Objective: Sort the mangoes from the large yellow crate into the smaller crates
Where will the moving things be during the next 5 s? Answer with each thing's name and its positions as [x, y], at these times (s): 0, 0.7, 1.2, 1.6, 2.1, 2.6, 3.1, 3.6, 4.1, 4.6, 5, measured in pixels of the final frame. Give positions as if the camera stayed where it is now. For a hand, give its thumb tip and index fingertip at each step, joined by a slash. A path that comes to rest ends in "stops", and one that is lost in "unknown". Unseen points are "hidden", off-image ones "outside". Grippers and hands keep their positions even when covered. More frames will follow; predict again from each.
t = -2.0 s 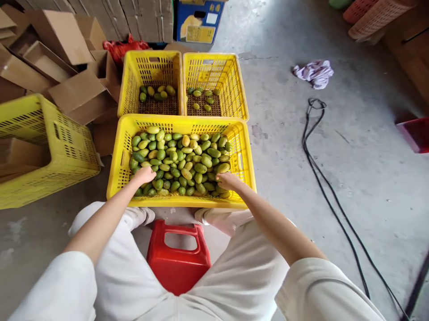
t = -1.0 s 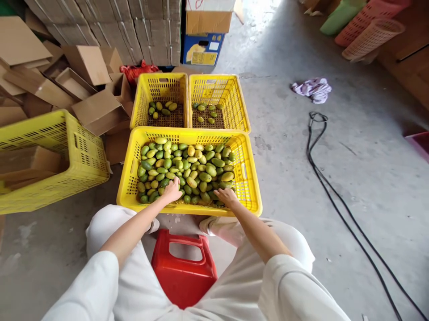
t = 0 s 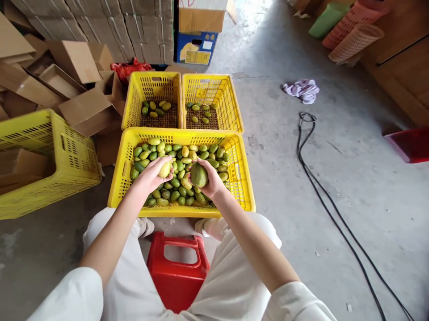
small yellow-green mango: [165, 169] [165, 170] [164, 168] [164, 165] [161, 166] [156, 167] [152, 166] [149, 168] [149, 168] [153, 170] [148, 169]
large dark green mango: [198, 176] [200, 172] [202, 167] [202, 162] [194, 168] [187, 169] [192, 174] [188, 173] [189, 174] [181, 174] [192, 179]
left hand: [175, 156]/[170, 159] [181, 156]/[170, 161] [172, 149]/[169, 159] [167, 157]/[163, 156] [161, 160]/[161, 156] [157, 163]/[152, 158] [152, 162]/[150, 160] [147, 165]/[151, 163] [148, 163]/[150, 165] [155, 161]/[152, 162] [150, 159]/[151, 164]
right hand: [194, 156]/[196, 161] [198, 154]/[200, 160] [206, 156]/[200, 159] [208, 151]/[203, 155] [196, 158]/[193, 159] [185, 162]/[190, 163] [191, 162]/[191, 161] [190, 164]/[185, 164] [187, 159]/[182, 168] [178, 168]/[184, 168] [191, 164]/[191, 166]

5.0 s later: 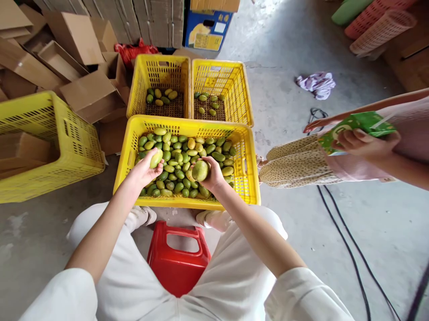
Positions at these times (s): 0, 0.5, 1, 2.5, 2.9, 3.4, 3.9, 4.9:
large dark green mango: [200, 170] [199, 169] [194, 168] hidden [197, 166] [197, 162] [197, 164] [196, 166]
left hand: [158, 148]/[159, 153] [151, 147]/[160, 150] [159, 147]/[161, 154] [156, 151]/[158, 152] [151, 152]/[159, 149] [164, 153]/[158, 154] [169, 151]/[159, 153] [165, 155]/[161, 155]

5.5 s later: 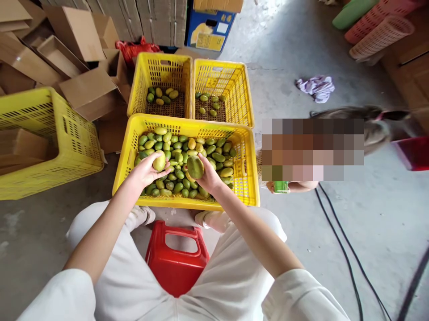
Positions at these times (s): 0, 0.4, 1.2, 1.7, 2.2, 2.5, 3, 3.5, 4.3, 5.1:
large dark green mango: [195, 167] [189, 169] [189, 168] [188, 168] [186, 166] [188, 167] [193, 171] [196, 169] stops
right hand: [193, 152]/[190, 157] [184, 160]/[187, 162] [182, 162]/[185, 162] [183, 162]/[185, 163] [182, 166]/[184, 160] [185, 161]/[188, 159] [191, 149]/[184, 160] [195, 150]/[190, 159] stops

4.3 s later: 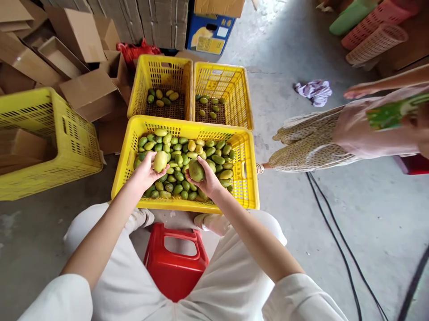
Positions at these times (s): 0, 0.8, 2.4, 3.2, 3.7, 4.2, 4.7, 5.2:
left hand: [157, 153]/[163, 153] [162, 152]/[161, 156] [165, 146]/[159, 154] [163, 156]/[166, 155] [164, 156]/[158, 159] [159, 156]/[165, 157] [165, 158]/[160, 157] [165, 156]/[163, 157]

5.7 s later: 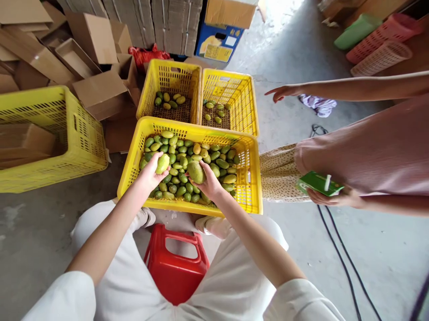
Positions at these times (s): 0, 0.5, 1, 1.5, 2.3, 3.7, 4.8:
small yellow-green mango: [162, 163] [158, 167] [153, 170] [162, 170] [162, 173] [165, 167] [172, 172]
large dark green mango: [196, 172] [193, 173] [187, 174] [182, 178] [185, 186] [202, 189] [209, 191]
left hand: [163, 153]/[164, 155] [156, 157]/[164, 157] [158, 161]/[155, 160] [167, 155]/[169, 165] [165, 154]/[170, 168] [170, 163]/[160, 162] [176, 164]/[166, 164]
right hand: [196, 159]/[191, 165] [193, 160]/[186, 165] [186, 162]/[182, 167] [178, 167]/[179, 170] [183, 169]/[180, 174] [200, 173]/[196, 174] [208, 178]/[203, 175]

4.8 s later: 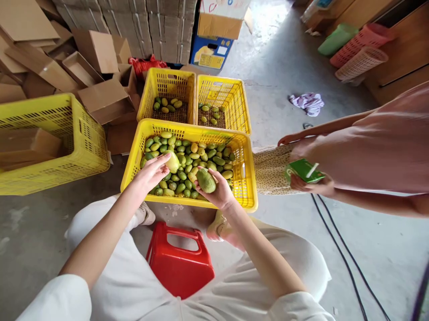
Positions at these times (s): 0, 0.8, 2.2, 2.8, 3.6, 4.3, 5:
small yellow-green mango: [172, 161] [165, 164] [169, 156] [169, 150] [172, 151] [171, 146] [177, 146]
large dark green mango: [206, 180] [198, 172] [205, 168] [207, 163] [208, 163] [201, 163] [209, 156]
left hand: [176, 154]/[166, 155] [171, 153]/[163, 156] [171, 146]/[170, 154] [168, 142]/[170, 144] [173, 142]/[173, 143] [164, 137]/[170, 142] [177, 142]/[180, 133]
right hand: [205, 168]/[200, 167] [199, 168]/[199, 166] [209, 151]/[201, 159] [211, 148]/[205, 152] [211, 145]/[208, 153] [200, 151]/[203, 153] [211, 147]/[204, 146]

